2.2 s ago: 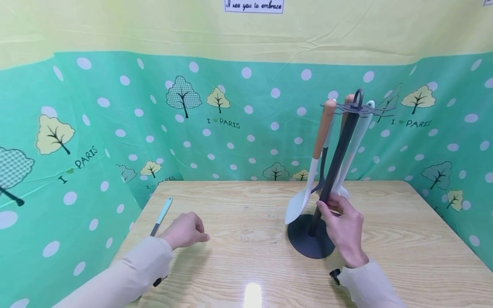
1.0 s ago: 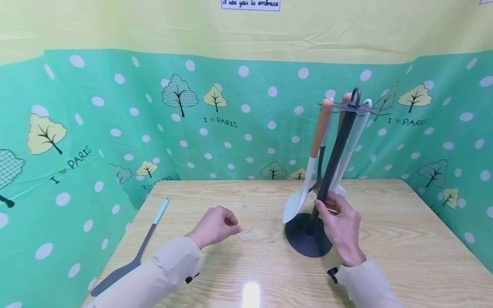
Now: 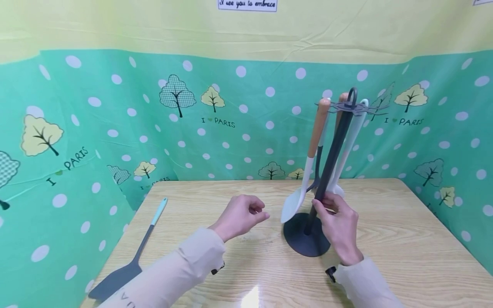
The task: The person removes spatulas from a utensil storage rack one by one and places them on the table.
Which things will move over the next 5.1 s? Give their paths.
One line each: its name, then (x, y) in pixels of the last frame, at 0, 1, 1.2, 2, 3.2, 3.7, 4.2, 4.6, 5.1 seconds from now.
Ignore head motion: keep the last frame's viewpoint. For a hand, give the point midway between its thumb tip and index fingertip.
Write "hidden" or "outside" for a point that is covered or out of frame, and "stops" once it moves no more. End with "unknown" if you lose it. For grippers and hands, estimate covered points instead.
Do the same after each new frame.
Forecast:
left hand: (264, 213) (288, 200) (292, 197) (302, 181) (308, 180) (307, 182) (307, 185) (307, 187) (310, 190)

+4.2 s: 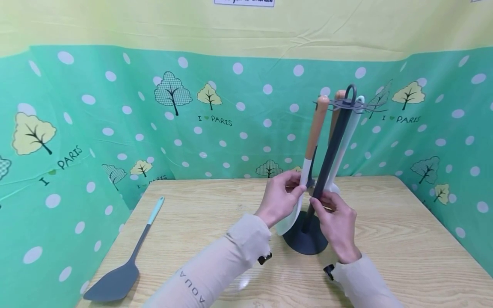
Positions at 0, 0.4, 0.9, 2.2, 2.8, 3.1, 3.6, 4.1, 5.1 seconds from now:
white spatula with wooden handle: (305, 174) (305, 175) (307, 177) (309, 179) (302, 179) (296, 182) (286, 188) (274, 195) (253, 211)
left hand: (305, 184) (305, 186) (307, 189) (310, 191) (303, 190) (298, 194) (287, 200) (274, 206) (251, 221)

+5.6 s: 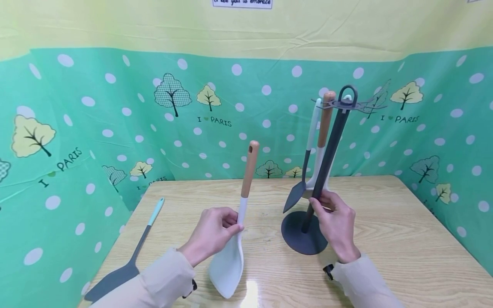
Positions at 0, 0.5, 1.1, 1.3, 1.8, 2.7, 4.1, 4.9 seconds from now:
white spatula with wooden handle: (241, 219) (232, 227) (221, 228) (214, 229) (201, 229) (184, 232) (173, 234) (173, 232)
left hand: (239, 226) (230, 235) (218, 237) (211, 237) (197, 238) (179, 240) (166, 242) (165, 239)

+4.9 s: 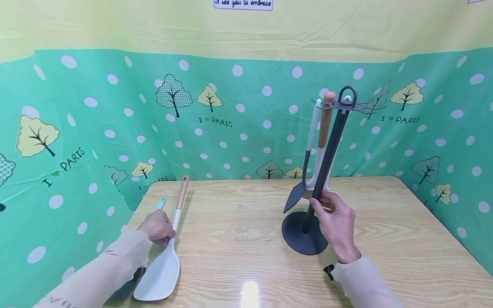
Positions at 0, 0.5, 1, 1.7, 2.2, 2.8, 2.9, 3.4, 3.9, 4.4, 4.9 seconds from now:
left hand: (167, 238) (167, 238) (168, 239) (168, 240) (168, 239) (168, 239) (168, 239) (169, 239) (169, 239) (174, 233) (192, 226)

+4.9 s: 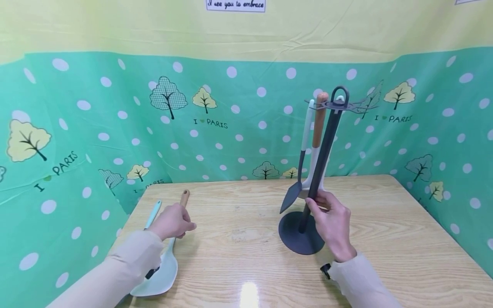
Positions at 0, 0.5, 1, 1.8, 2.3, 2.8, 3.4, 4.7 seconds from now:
left hand: (188, 228) (203, 231) (218, 233) (247, 219) (267, 207) (280, 193) (292, 181) (300, 174)

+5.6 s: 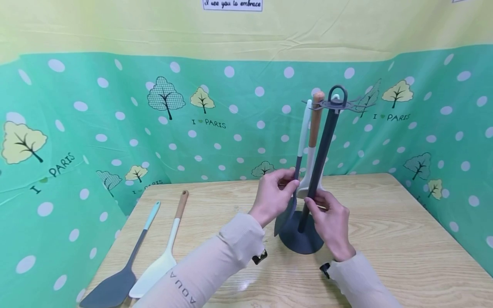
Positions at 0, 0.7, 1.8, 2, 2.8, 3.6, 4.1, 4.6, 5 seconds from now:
dark gray spatula with mint handle: (297, 169) (298, 172) (302, 181) (303, 182) (301, 181) (296, 177) (283, 181) (269, 193) (261, 198)
left hand: (298, 178) (298, 183) (305, 191) (305, 192) (304, 190) (297, 187) (285, 190) (270, 202) (262, 207)

